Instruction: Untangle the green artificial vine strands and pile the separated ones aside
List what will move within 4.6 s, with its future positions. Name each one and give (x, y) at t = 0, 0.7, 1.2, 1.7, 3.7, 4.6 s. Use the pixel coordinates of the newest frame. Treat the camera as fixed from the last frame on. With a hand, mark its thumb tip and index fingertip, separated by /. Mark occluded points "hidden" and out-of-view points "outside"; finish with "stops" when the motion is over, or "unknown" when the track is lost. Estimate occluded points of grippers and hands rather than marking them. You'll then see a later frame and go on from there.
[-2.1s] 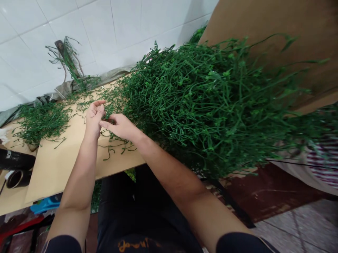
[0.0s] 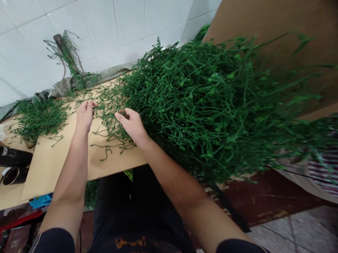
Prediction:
left hand: (92, 96)/(95, 106) (106, 112)/(104, 121) (91, 102)/(92, 106) (116, 107)/(115, 113) (79, 88)/(82, 95) (103, 103)/(103, 112)
right hand: (114, 114)/(118, 117) (109, 117)/(117, 122) (112, 108)/(122, 115) (112, 103)/(116, 114) (117, 114)/(117, 118) (115, 113)/(111, 115)

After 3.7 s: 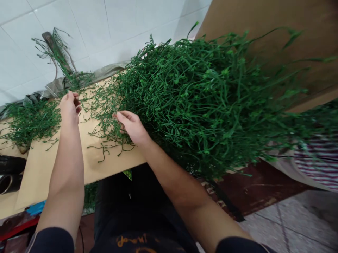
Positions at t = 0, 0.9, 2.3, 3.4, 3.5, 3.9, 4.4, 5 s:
small tangle of green vine strands: (108, 119) (105, 118) (103, 122) (113, 118) (117, 116) (111, 113) (112, 114) (113, 116)
left hand: (73, 90)/(75, 96) (98, 104)/(99, 114) (81, 102)/(82, 111) (85, 103)/(87, 112) unknown
right hand: (113, 115)/(113, 119) (111, 114)/(107, 116) (104, 115)/(117, 126) (115, 112)/(123, 127) (118, 107)/(125, 124) (115, 101)/(118, 117) (113, 104)/(117, 119) (112, 107)/(121, 120)

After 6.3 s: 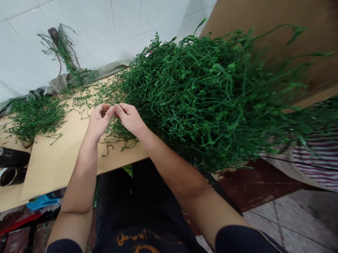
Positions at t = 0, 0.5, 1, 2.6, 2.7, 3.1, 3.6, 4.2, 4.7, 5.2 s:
small tangle of green vine strands: (114, 115) (106, 118) (114, 118) hidden hidden hidden hidden hidden hidden hidden
clump of green vine strands: hidden hidden hidden (119, 112) (125, 113) (122, 109) (114, 105) (113, 107) (106, 108) (104, 101)
single green vine strand: hidden (94, 110) (56, 116) hidden hidden hidden hidden hidden hidden hidden
left hand: (118, 106)/(112, 110) (91, 94)/(91, 104) (54, 105)/(52, 114) (79, 102)/(78, 105) unknown
right hand: (111, 103)/(118, 116) (108, 113)/(114, 122) (117, 108)/(117, 118) (123, 86)/(124, 102) (125, 77)/(120, 95) (132, 61)/(122, 76) (118, 76)/(123, 86) (109, 101)/(114, 108) (106, 109)/(110, 113) (107, 104)/(111, 111)

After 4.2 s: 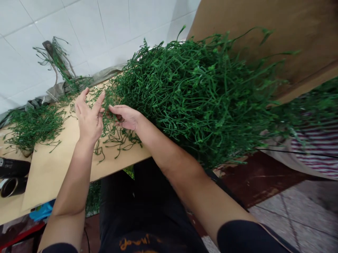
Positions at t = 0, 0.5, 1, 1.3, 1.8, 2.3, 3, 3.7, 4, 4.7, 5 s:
clump of green vine strands: (108, 112) (102, 114) (99, 107) (98, 107) (103, 100) (106, 95) (102, 94) (103, 104) (105, 105) (106, 113) (103, 115)
left hand: (102, 109)/(104, 96) (100, 126)/(102, 133) (106, 131)/(104, 139) (106, 127)/(104, 139) (101, 135)/(101, 143) (111, 117)/(113, 126) (109, 114)/(105, 112) (92, 106)/(94, 114) (88, 115)/(84, 117) (101, 108)/(100, 110) (88, 103)/(88, 107)
right hand: (104, 107)/(109, 114) (102, 115)/(106, 118) (103, 110)/(107, 116) (99, 103)/(102, 112) (112, 95)/(113, 103) (108, 93)/(111, 101) (106, 93)/(109, 101) (111, 108)/(110, 112) (114, 101)/(119, 109) (113, 109)/(114, 112) (113, 113)/(112, 117)

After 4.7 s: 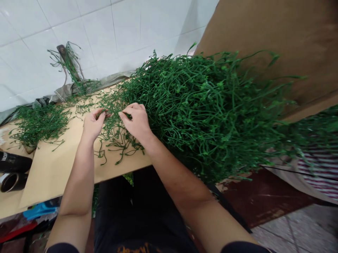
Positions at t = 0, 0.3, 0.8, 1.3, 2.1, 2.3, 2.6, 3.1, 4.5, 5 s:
clump of green vine strands: (112, 117) (109, 118) (116, 121) (112, 124) (109, 129) (108, 130) (112, 131) (116, 132) (125, 137) (124, 128)
left hand: (108, 112)/(107, 113) (96, 105)/(95, 110) (114, 117)/(113, 112) (112, 108)/(111, 113) (99, 102)/(102, 112) (105, 103)/(107, 113) (108, 105)/(109, 114) (110, 109)/(111, 115) (107, 115)/(107, 114) (129, 114)/(128, 118)
right hand: (119, 113)/(120, 117) (118, 117)/(118, 121) (118, 115)/(122, 119) (111, 115)/(121, 121) (112, 122)/(121, 126) (106, 122)/(117, 128) (112, 120)/(122, 128) (117, 118)/(126, 127) (124, 118)/(129, 126) (121, 121)/(132, 127)

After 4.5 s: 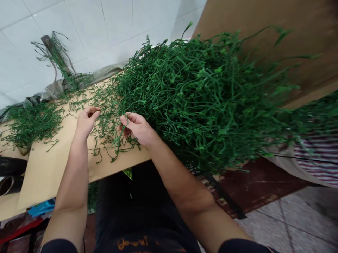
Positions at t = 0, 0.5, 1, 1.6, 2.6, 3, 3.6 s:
clump of green vine strands: (118, 135) (117, 125) (111, 120) (115, 123) (113, 119) (117, 127) (123, 116)
left hand: (100, 112)/(99, 111) (121, 110)/(121, 114) (91, 101)/(95, 109) (105, 106)/(116, 114) (102, 92)/(110, 105) unknown
right hand: (115, 115)/(122, 123) (112, 118)/(125, 123) (107, 128)/(117, 135) (109, 122)/(120, 129) (113, 121)/(119, 129) (119, 122)/(127, 132) (122, 114)/(128, 122)

